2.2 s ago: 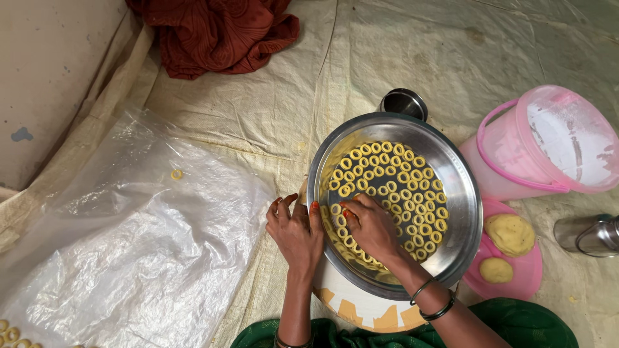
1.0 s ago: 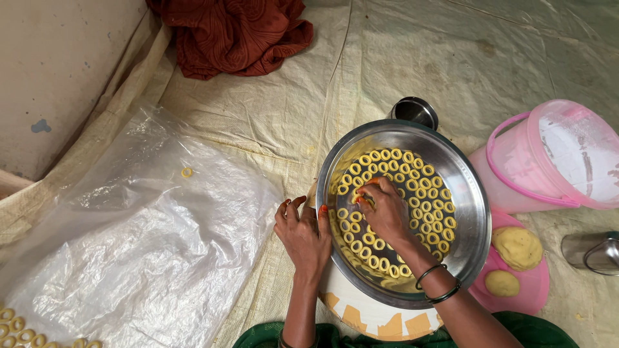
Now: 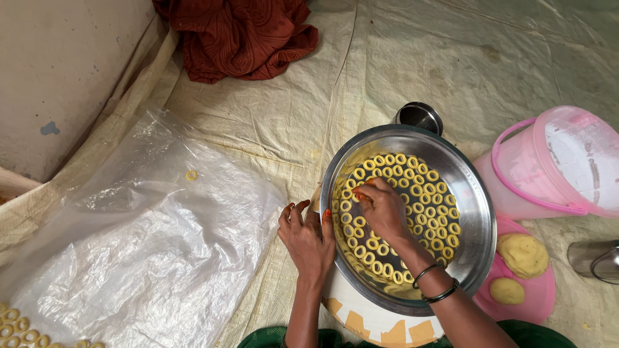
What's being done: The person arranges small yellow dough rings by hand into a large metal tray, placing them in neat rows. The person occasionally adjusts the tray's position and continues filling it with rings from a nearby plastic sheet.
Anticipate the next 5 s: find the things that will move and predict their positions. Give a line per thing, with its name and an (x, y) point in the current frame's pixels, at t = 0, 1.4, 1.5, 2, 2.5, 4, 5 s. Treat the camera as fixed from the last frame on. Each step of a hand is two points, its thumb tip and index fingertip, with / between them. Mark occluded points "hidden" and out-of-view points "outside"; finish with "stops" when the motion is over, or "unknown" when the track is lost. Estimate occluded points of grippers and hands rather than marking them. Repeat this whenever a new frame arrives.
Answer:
right hand: (361, 198)/(355, 190) (363, 190)/(360, 182) (359, 186)/(356, 175) (356, 189)/(356, 179) (359, 187)/(357, 180) (367, 186)/(361, 178) (375, 175)/(375, 158)

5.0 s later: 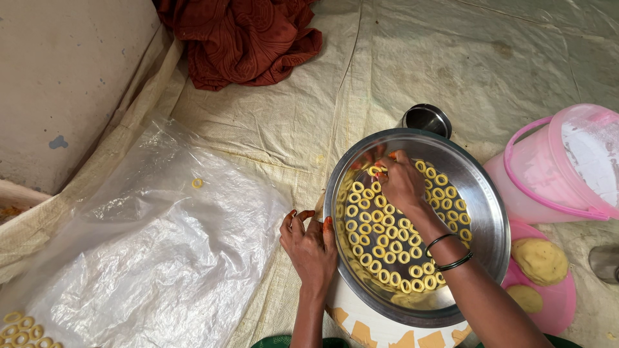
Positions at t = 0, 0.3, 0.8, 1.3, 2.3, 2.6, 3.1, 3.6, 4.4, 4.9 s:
right hand: (381, 179)/(381, 161) (372, 182)/(374, 171) (376, 181)/(374, 173) (386, 171)/(390, 160) (391, 167)/(391, 159) (397, 167)/(401, 157) (391, 174)/(390, 166) (408, 166)/(406, 156) (405, 169)/(410, 160) (403, 173)/(402, 165)

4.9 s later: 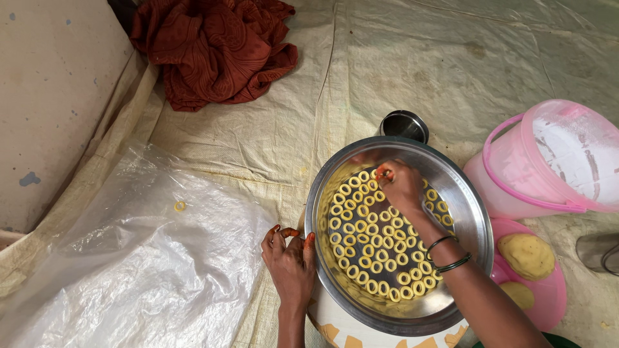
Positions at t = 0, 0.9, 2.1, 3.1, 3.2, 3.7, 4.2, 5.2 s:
right hand: (382, 179)/(379, 171) (399, 171)/(399, 163) (392, 178)/(391, 162) (390, 179)/(393, 169) (392, 183)/(393, 173) (394, 184)/(397, 174) (393, 186)/(384, 177) (399, 182)/(391, 173)

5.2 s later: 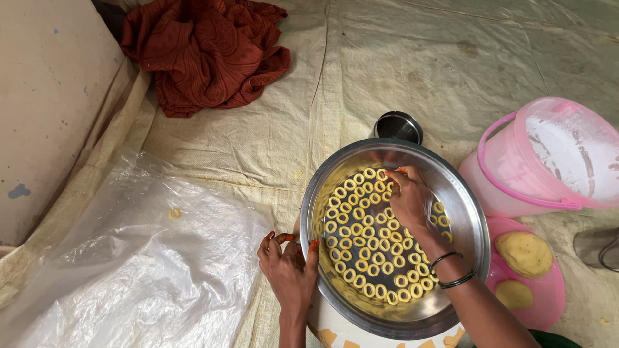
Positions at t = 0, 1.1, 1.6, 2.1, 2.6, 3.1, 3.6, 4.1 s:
left hand: (314, 247)/(302, 249) (314, 245)/(301, 252) (314, 246)/(302, 251) (314, 245)/(302, 253) (313, 246)/(300, 251) (313, 244)/(299, 250) (311, 244)/(295, 243) (334, 267)/(307, 253)
right hand: (395, 184)/(387, 175) (403, 179)/(404, 164) (398, 183)/(397, 173) (405, 178)/(405, 167) (416, 187)/(411, 177) (403, 187)/(405, 179) (439, 200)/(433, 192) (461, 237)/(465, 226)

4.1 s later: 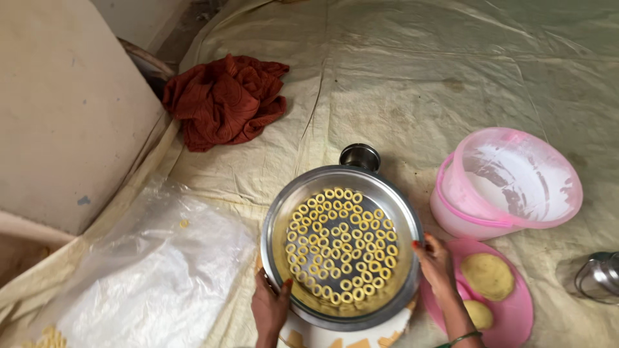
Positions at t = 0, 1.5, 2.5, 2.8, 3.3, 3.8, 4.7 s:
large round steel tray: (342, 247) (344, 259) (346, 282) stops
left hand: (290, 279)/(266, 268) (331, 264)/(325, 257) (371, 235)/(372, 225) (386, 249)/(374, 229) (373, 242)/(359, 222) (383, 248)/(376, 241) (386, 246)/(372, 230)
right hand: (413, 242)/(418, 232) (418, 224)/(423, 211) (411, 233)/(412, 218) stops

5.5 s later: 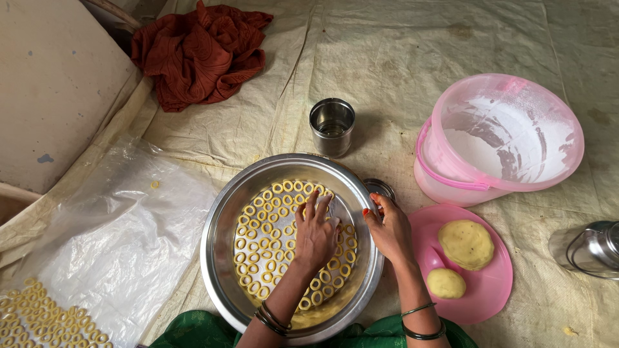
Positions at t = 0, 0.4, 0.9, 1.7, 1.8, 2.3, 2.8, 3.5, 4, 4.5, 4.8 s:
left hand: (334, 233)/(334, 227) (333, 212)/(331, 200) (340, 227)/(335, 217) (332, 213)/(334, 204) (339, 218)/(340, 213) (342, 219)/(339, 209) (341, 237)/(340, 227) (340, 231)/(342, 215) (335, 230)/(338, 219) (345, 241)/(347, 234) (348, 243)/(345, 233)

